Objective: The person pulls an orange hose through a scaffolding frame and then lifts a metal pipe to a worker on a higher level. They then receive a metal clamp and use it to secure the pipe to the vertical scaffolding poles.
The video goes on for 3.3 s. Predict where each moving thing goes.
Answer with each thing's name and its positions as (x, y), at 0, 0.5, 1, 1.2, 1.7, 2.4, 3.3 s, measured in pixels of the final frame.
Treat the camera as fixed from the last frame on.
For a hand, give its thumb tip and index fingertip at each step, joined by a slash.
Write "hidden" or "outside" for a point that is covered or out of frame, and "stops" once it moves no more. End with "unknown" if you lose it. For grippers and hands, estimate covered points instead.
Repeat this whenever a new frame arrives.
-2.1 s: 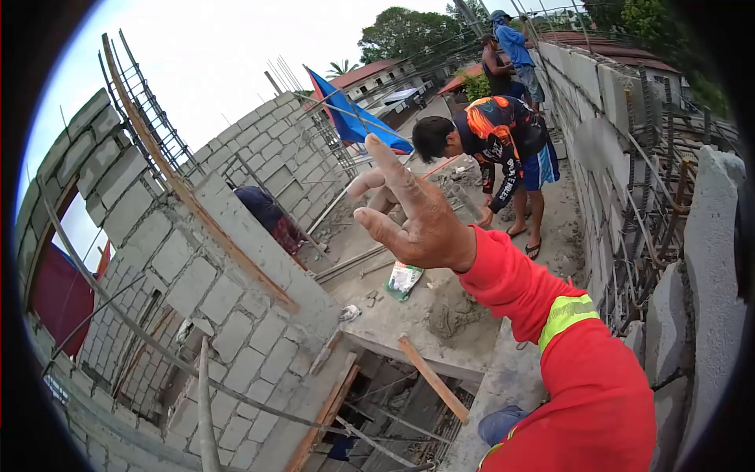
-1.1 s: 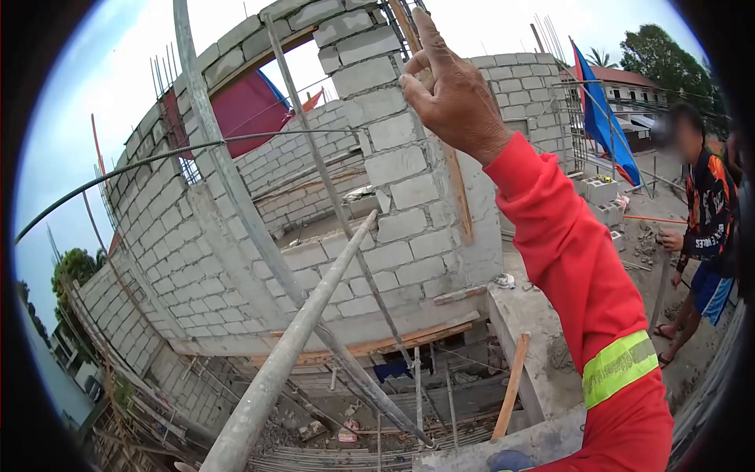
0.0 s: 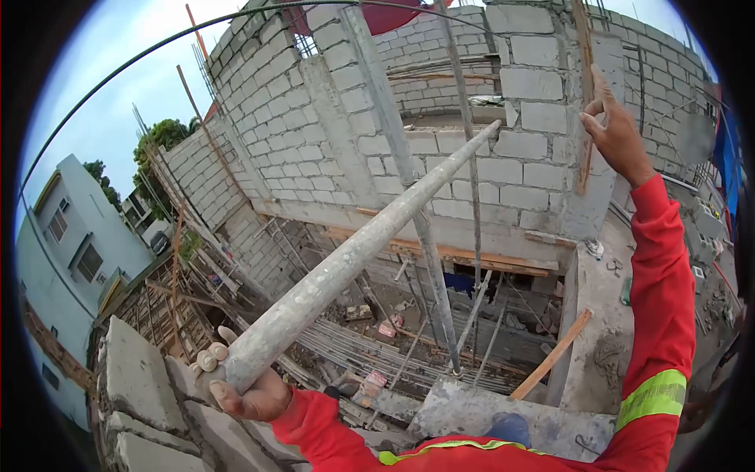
long grey metal pipe: (372, 238) (345, 255) (396, 225) (399, 220) (403, 218) (398, 223) (395, 229)
left hand: (222, 392)/(204, 367) (216, 388)/(199, 364) (226, 411)/(202, 365) (221, 412)/(201, 367) (219, 423)/(206, 364) (220, 420)/(210, 368) (238, 401)/(223, 371)
right hand: (589, 117)/(593, 73) (561, 111)/(566, 64) (569, 97)/(585, 53) (573, 91)/(585, 53) (570, 16)/outside unknown

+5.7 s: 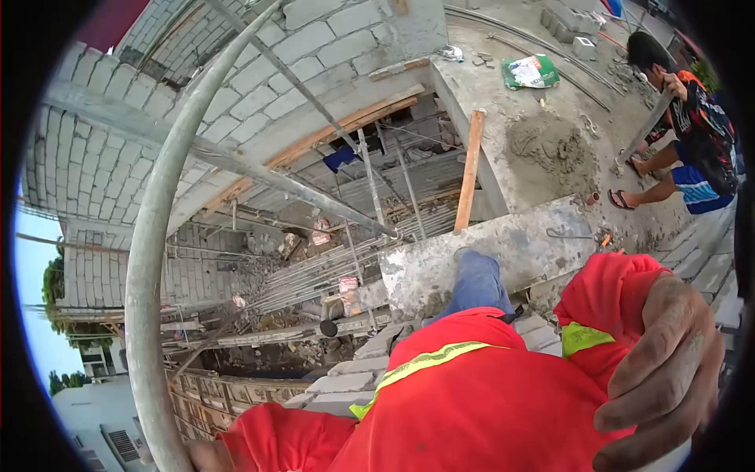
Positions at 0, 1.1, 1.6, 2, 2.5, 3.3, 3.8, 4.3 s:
long grey metal pipe: (160, 189) (143, 298) (148, 271) (156, 251) (153, 388) (169, 426) (160, 317) (157, 304)

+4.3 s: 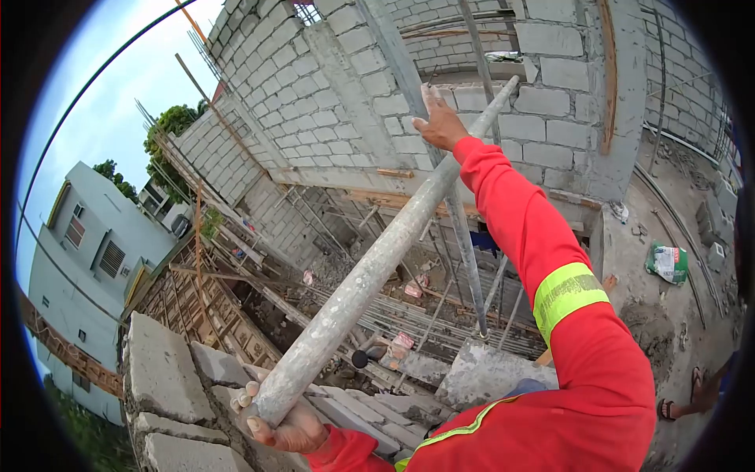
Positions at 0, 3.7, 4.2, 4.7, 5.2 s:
long grey metal pipe: (395, 242) hidden hidden (436, 202) (436, 217)

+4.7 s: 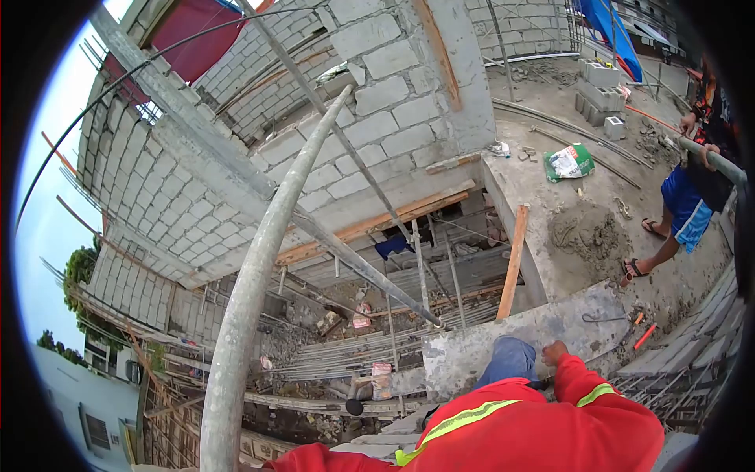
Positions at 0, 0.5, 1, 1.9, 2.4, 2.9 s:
long grey metal pipe: (260, 262) (258, 277) (267, 278) (217, 426) (218, 461) (237, 355)
right hand: (546, 362)/(547, 361) (536, 358)/(536, 357) (538, 359)/(539, 359) (536, 357)/(539, 356) (533, 343)/(534, 342) (532, 349)/(534, 349)

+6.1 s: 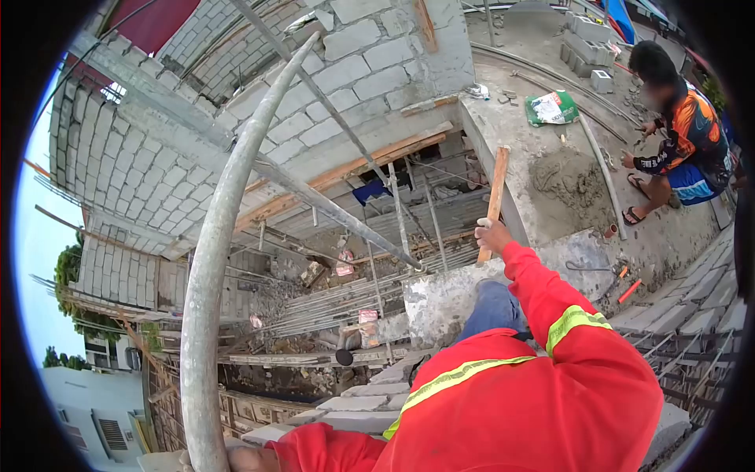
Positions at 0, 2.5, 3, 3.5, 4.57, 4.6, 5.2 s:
long grey metal pipe: (221, 219) hidden hidden (194, 266) (197, 270) (197, 269) (202, 247)

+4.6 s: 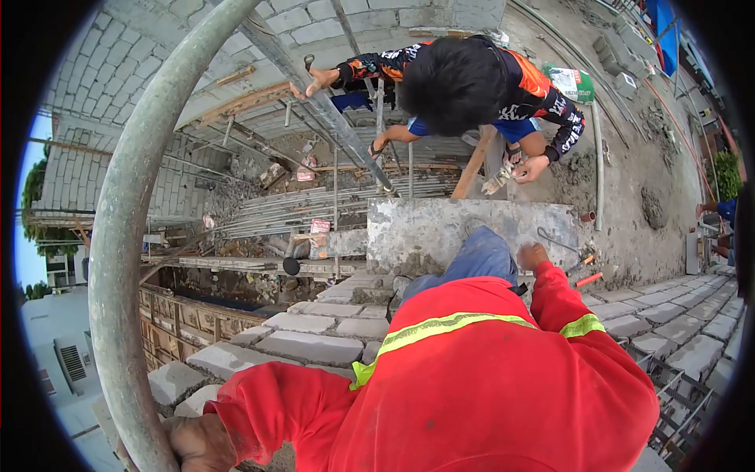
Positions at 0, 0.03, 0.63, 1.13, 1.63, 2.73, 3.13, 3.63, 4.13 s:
long grey metal pipe: (138, 159) (137, 158) (150, 126) (162, 100) (150, 125) (89, 249) (74, 287) (89, 403) (124, 208)

